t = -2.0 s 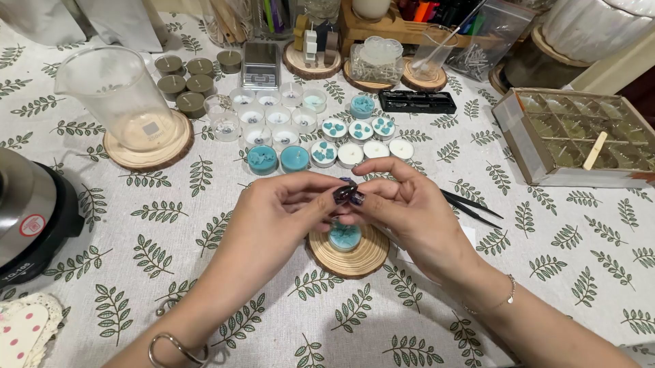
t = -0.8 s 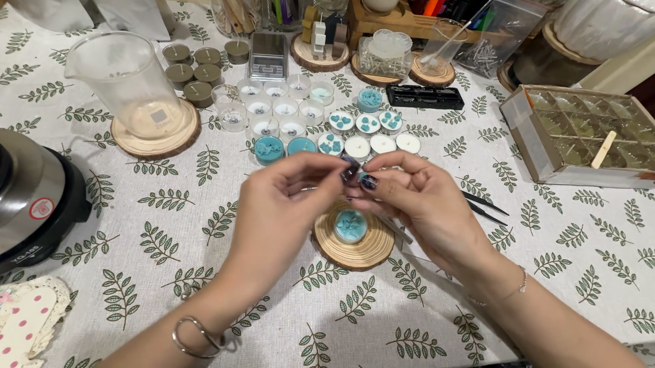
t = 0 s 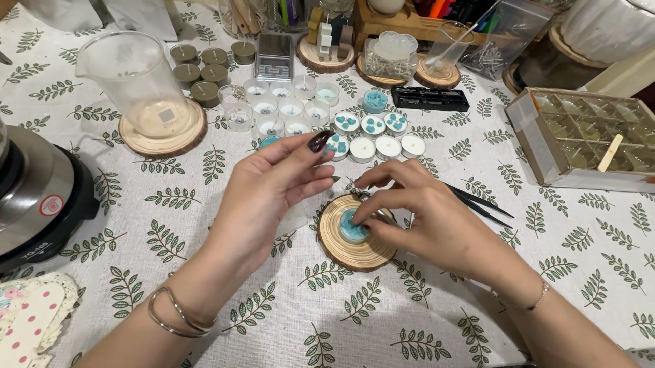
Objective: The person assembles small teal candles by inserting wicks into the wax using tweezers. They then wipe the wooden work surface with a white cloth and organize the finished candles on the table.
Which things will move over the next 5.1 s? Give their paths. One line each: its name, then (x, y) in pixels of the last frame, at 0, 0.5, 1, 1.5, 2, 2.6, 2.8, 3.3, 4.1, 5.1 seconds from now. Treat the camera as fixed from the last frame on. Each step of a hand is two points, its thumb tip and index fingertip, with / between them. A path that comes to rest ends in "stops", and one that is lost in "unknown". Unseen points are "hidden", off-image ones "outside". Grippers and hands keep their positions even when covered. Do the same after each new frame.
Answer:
small teal wax piece: (331, 144) (360, 173) (367, 180) hidden hidden hidden (343, 164) (347, 169) (365, 179) hidden
left hand: (307, 149)/(323, 142) (341, 175)/(351, 163) (347, 186)/(350, 174) (349, 188)/(357, 172) (351, 186)/(360, 173) (334, 172)/(349, 170) (324, 166)/(340, 166) (316, 161)/(341, 171) (331, 165)/(361, 177) (226, 111)/(241, 96)
right hand: (373, 230)/(361, 221) (382, 193)/(367, 181) (376, 195)/(362, 189) (379, 187)/(362, 185) (380, 186)/(362, 186) (381, 197)/(374, 191) (369, 225)/(367, 216) (375, 223)/(368, 210) (373, 192)/(373, 168) (401, 151)/(400, 145)

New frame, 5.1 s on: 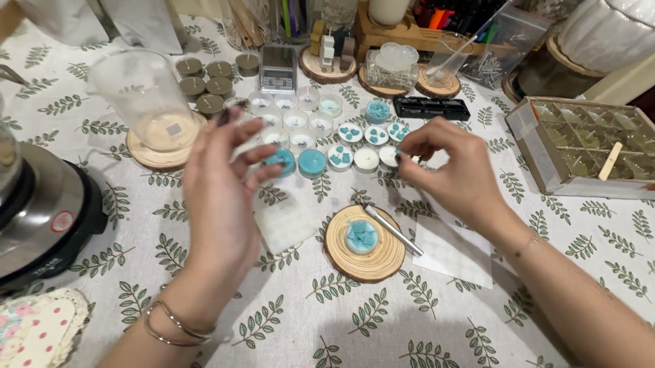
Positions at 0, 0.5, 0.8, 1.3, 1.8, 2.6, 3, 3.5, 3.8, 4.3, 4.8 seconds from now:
left hand: (230, 127)/(244, 112) (195, 111)/(208, 108) (192, 109)/(205, 109) (189, 125)/(202, 115) (185, 125)/(199, 112) (180, 121)/(198, 111) (185, 119)/(199, 113) (188, 121)/(206, 112) (216, 122)/(226, 113) (359, 199)/(342, 203) (360, 212)/(356, 215)
right hand: (402, 162)/(401, 156) (368, 164)/(364, 154) (371, 145)/(367, 142) (295, 160)/(283, 145) (277, 162)/(278, 149) (280, 147)/(281, 143) (283, 156)/(277, 145) (276, 156)/(275, 145) (280, 150)/(275, 143) (376, 192)/(363, 180) (384, 217)/(372, 193)

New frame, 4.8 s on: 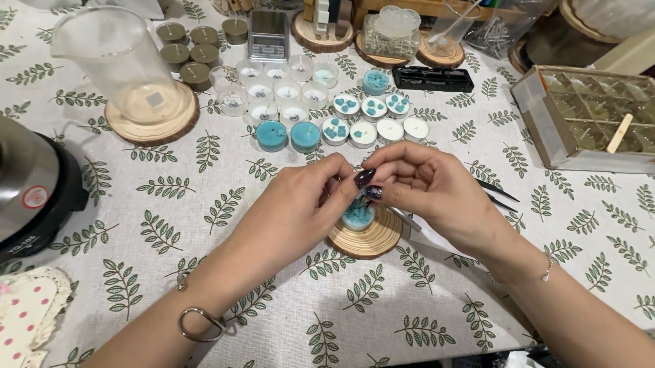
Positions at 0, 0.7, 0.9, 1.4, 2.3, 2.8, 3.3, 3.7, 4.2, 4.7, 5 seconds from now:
teal wax chunk: hidden (332, 158) (323, 144) (317, 142) (320, 141) (338, 148) (365, 160) (367, 165) hidden hidden hidden
left hand: (355, 188)/(350, 191) (327, 146)/(336, 159) (312, 132)/(322, 150) (310, 128)/(320, 149) (313, 129)/(323, 148) (322, 140)/(336, 143) (342, 161)/(359, 164) (347, 166)/(359, 171) (334, 156)/(349, 155) (321, 145)/(336, 146) (320, 145)/(338, 147)
right hand: (381, 194)/(368, 169) (378, 212)/(367, 194) (373, 220)/(357, 200) (403, 162)/(393, 152) (378, 130)/(367, 114) (375, 175)/(363, 152) (368, 181)/(365, 153) (366, 179)/(363, 157) (370, 179)/(362, 151) (405, 116)/(401, 108) (379, 116)/(369, 109)

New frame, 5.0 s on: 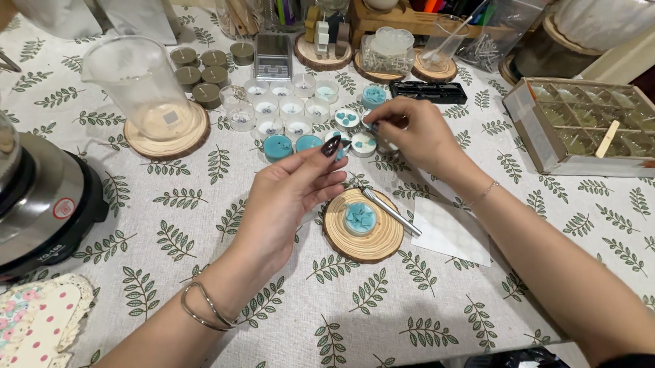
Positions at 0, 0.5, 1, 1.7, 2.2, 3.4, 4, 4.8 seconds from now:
teal wax chunk: hidden (340, 154) (342, 156) (344, 156) (346, 156) (332, 143) (329, 146) hidden
left hand: (323, 154)/(339, 156) (325, 154)/(335, 152) (326, 156)/(337, 153) (327, 158)/(329, 150) (328, 156)/(331, 146) (315, 151)/(329, 150) (311, 148)/(327, 147) (330, 161)/(330, 148)
right hand: (377, 127)/(368, 121) (364, 139)/(360, 131) (381, 130)/(373, 119) (357, 164)/(345, 153) (362, 158)/(346, 150) (375, 143)/(374, 135) (388, 150)/(381, 143) (361, 158)/(346, 159)

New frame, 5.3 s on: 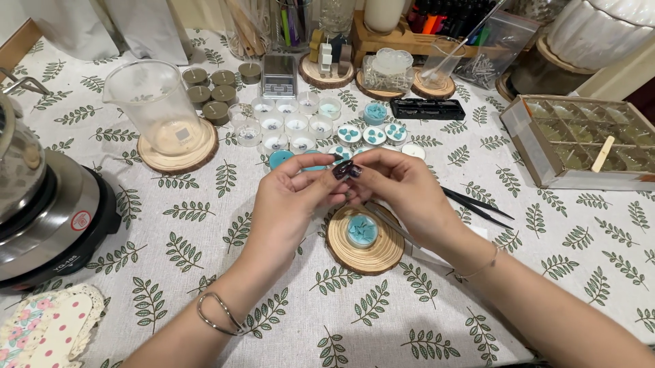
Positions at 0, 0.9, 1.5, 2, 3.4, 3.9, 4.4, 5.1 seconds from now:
teal wax chunk: hidden (334, 164) (330, 164) hidden (368, 182) (395, 154) (403, 140) hidden
left hand: (333, 173)/(334, 159) (318, 166)/(325, 160) (316, 163)/(322, 157) (326, 175)/(334, 166) (328, 170)/(348, 172) (252, 144)/(260, 144) (249, 146)/(260, 143) (266, 153)/(279, 151)
right hand: (361, 173)/(349, 168) (381, 154)/(377, 148) (383, 160)/(383, 153) (381, 170)/(371, 158) (374, 195)/(371, 176) (399, 165)/(397, 153) (406, 148)/(403, 140) (379, 168)/(371, 157)

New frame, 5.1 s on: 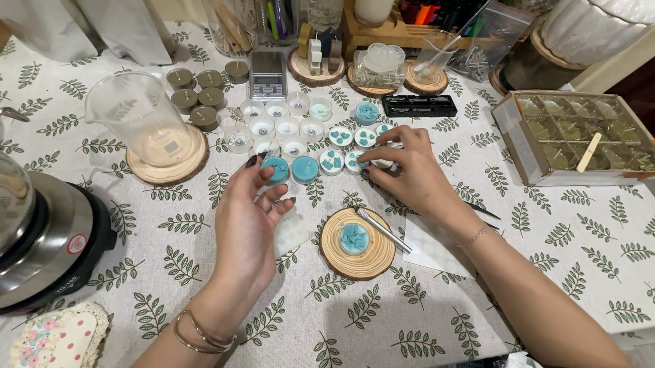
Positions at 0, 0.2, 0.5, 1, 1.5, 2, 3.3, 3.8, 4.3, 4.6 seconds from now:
left hand: (251, 169)/(265, 164) (251, 169)/(264, 163) (245, 167)/(258, 164) (243, 166)/(256, 162) (215, 148)/(228, 150) (169, 143)/(179, 134) unknown
right hand: (368, 175)/(360, 163) (368, 176)/(357, 161) (368, 175)/(359, 159) (368, 182)/(357, 168) (363, 174)/(356, 157) (275, 264)/(241, 220) (21, 25)/outside outside outside outside

